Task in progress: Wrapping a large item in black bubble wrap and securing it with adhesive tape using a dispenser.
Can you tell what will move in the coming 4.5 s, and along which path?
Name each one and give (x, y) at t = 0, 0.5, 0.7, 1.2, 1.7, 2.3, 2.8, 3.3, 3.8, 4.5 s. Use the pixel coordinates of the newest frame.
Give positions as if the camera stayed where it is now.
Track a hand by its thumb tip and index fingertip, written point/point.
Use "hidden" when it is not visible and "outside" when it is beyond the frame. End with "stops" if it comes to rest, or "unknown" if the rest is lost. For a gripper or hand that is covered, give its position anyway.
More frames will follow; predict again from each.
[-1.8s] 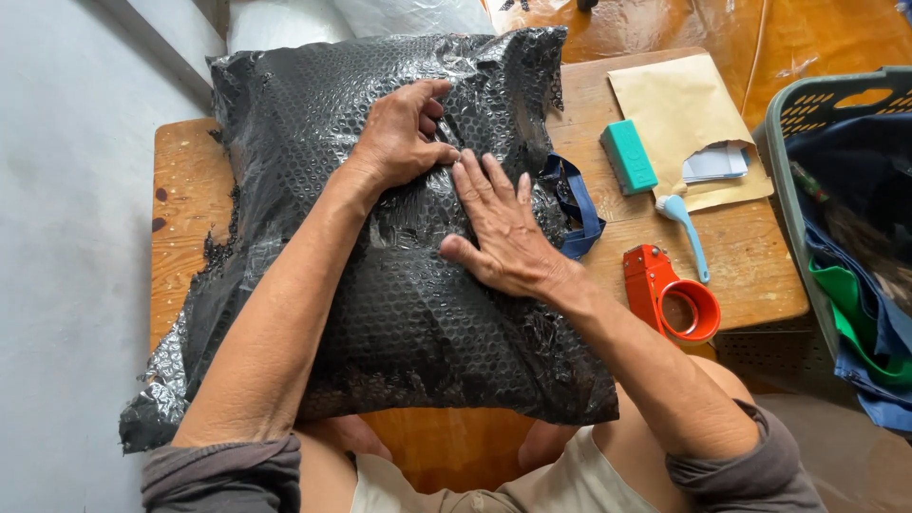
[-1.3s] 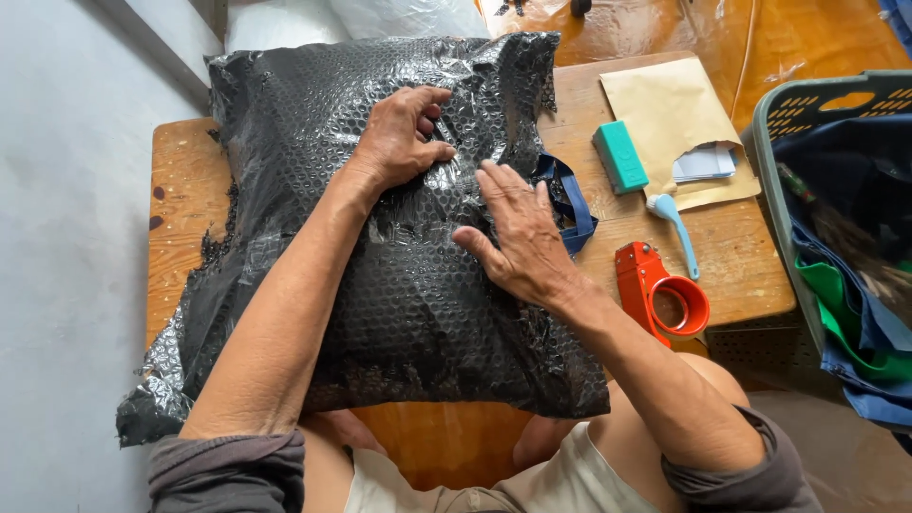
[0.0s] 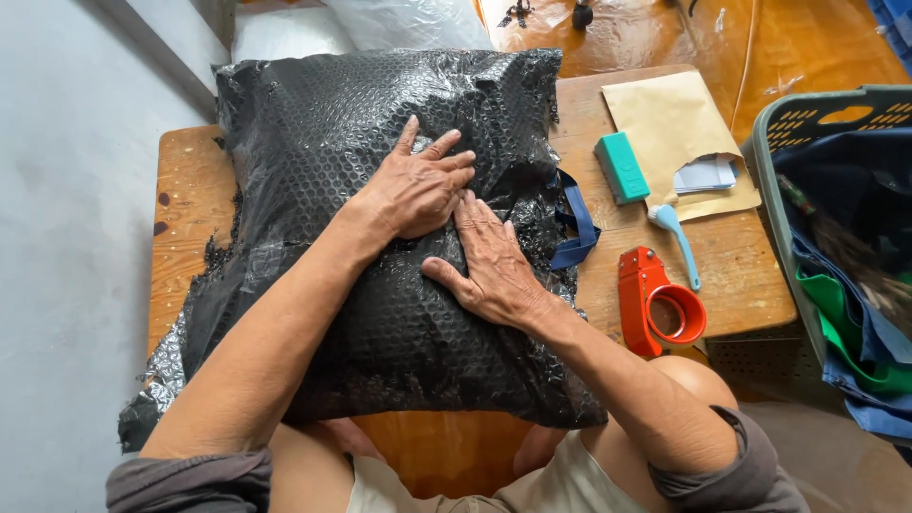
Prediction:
large black bubble-wrapped package: (389, 239) (389, 239) (396, 232) (380, 242) (380, 230) (368, 228) stops
left hand: (453, 191)/(473, 167) (381, 98)/(336, 50) (279, 151)/(275, 199) (312, 253)/(309, 281) (337, 334)/(289, 308) (281, 304)/(181, 258) (358, 337)/(307, 283) (447, 327)/(433, 321) (442, 308)/(421, 308) (470, 329)/(459, 317)
right hand: (423, 262)/(455, 196) (428, 320)/(476, 233) (435, 362)/(466, 278) (501, 259)/(473, 184) (473, 227)/(494, 158) (476, 236)/(549, 165) (445, 329)/(477, 291) (490, 327)/(498, 314) (493, 328)/(482, 325) (495, 343)/(493, 344)

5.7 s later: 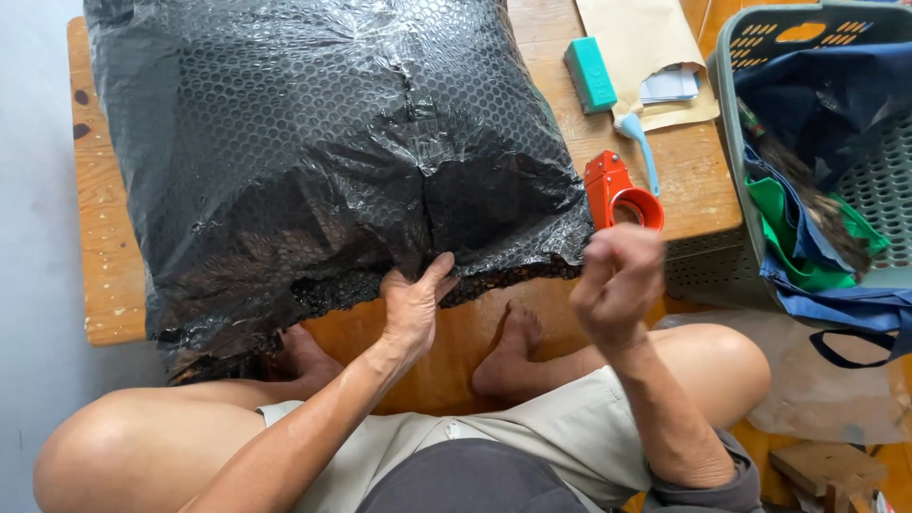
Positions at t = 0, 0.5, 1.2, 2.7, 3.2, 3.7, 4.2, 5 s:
red tape dispenser: (620, 197) (634, 196) (523, 347) (579, 345) (634, 199) stops
strip of clear tape: hidden hidden hidden hidden hidden hidden (488, 346) (602, 374)
left hand: (454, 256)/(440, 248) (473, 282)/(462, 280) (477, 295)/(471, 263) (575, 485)/(584, 493) (404, 244)/(442, 224) (395, 280)/(446, 265) (448, 351)/(429, 301) (416, 278)/(432, 272)
right hand: (599, 244)/(599, 229) (622, 213)/(637, 213) (537, 373)/(529, 353) (554, 358)/(565, 339) (611, 219)/(638, 212) (545, 295)/(539, 277) (508, 363)/(507, 362) (635, 391)/(639, 376)

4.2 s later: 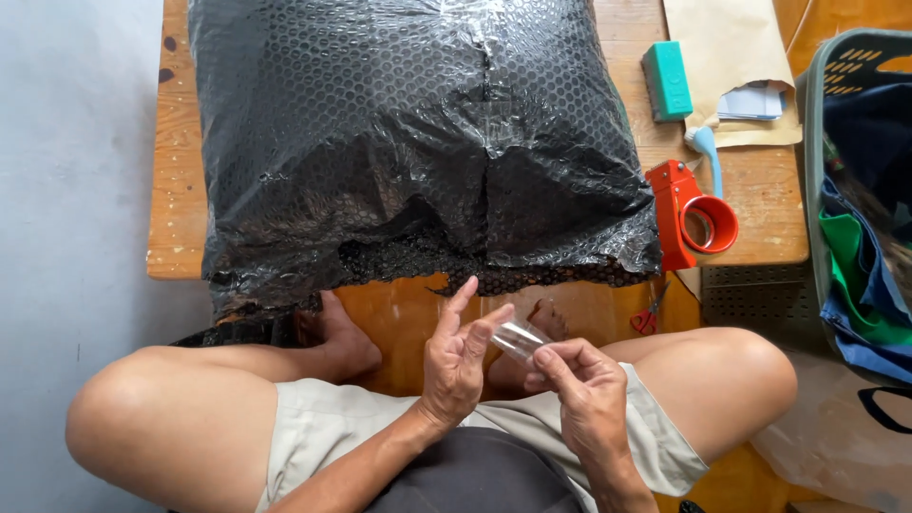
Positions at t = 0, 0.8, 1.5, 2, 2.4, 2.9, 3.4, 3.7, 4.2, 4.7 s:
large black bubble-wrapped package: (416, 114) (416, 114) (391, 120) (385, 116) (395, 111) (409, 108) (413, 113) (423, 113) stops
strip of clear tape: (520, 341) (636, 391) (557, 327) (493, 265) (480, 242) (511, 240) (507, 235) stops
left hand: (491, 332)/(476, 282) (463, 260)/(477, 258) (462, 254)/(456, 245) (469, 262)/(475, 273) (476, 266)/(483, 267) (482, 267)/(481, 262) (480, 270)/(482, 268) (473, 250)/(473, 250) (488, 232)/(465, 223) (492, 233)/(463, 223)
right hand: (544, 357)/(542, 356) (674, 406)/(679, 392) (589, 327)/(596, 328) (522, 258)/(531, 270) (499, 237)/(511, 245) (504, 242)/(543, 222) (488, 309)/(524, 229) (575, 314)/(589, 297) (506, 229)/(507, 234) (501, 220)/(515, 230)

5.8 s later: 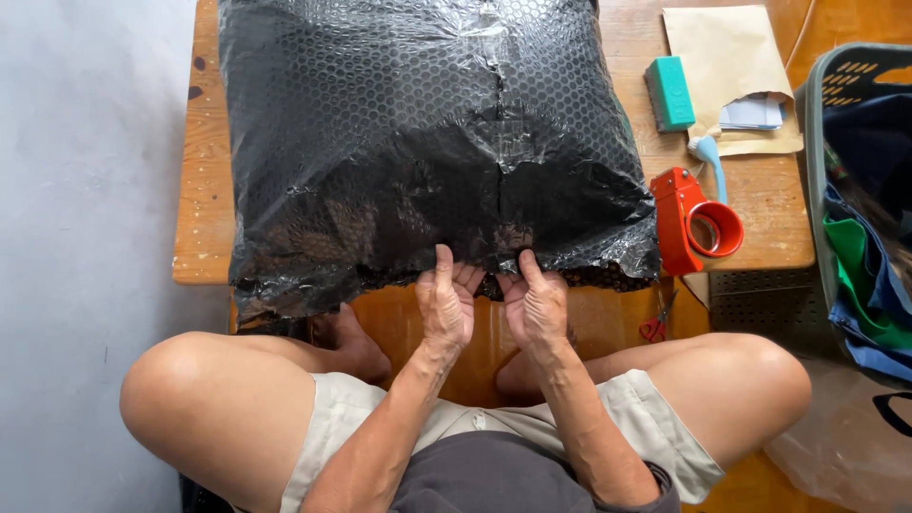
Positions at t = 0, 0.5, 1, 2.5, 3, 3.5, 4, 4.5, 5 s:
red tape dispenser: (694, 221) (694, 221) (688, 204) (523, 354) (512, 368) (511, 381) (492, 372) (495, 383) (500, 375)
left hand: (444, 246)/(460, 245) (462, 239)/(464, 239) (484, 225)/(449, 174) (424, 306)/(478, 274) (435, 305)/(462, 275) (446, 323)/(485, 315) (470, 320)/(470, 298) (462, 313)/(458, 287) (487, 338)/(481, 299)
right hand: (525, 247)/(519, 245) (568, 259)/(565, 259) (651, 224)/(688, 213) (523, 386)/(526, 359) (511, 395)/(513, 373) (513, 416)/(513, 383) (475, 433)/(498, 382) (489, 425)/(500, 398) (488, 417)/(502, 393)

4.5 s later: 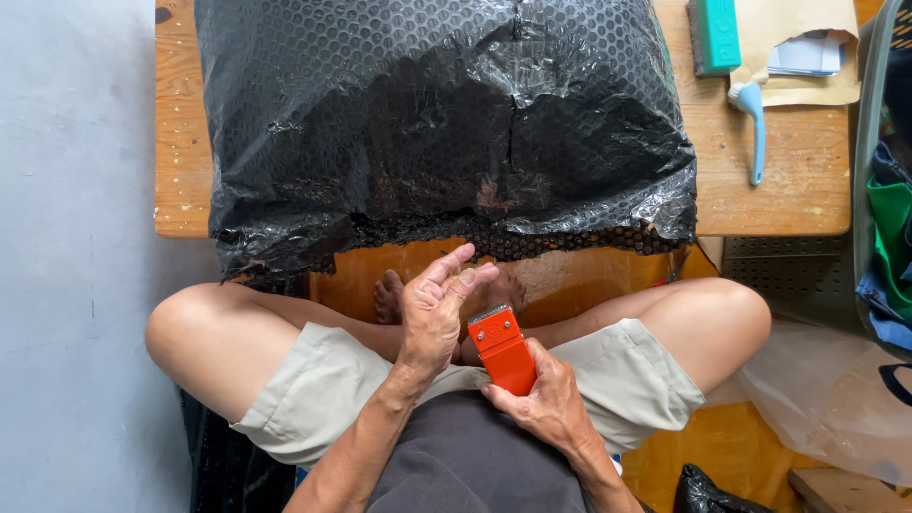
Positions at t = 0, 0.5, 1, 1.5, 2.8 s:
red tape dispenser: (502, 349) (507, 341) (600, 325) (734, 172) (751, 174)
left hand: (470, 277)/(467, 245) (497, 306)/(493, 263) (595, 437)/(622, 411) (476, 270)/(543, 247) (483, 277)/(545, 236)
right hand: (492, 391)/(505, 364) (491, 382)/(508, 358) (568, 352)/(590, 340) (706, 200)/(735, 193) (573, 300)/(586, 261)

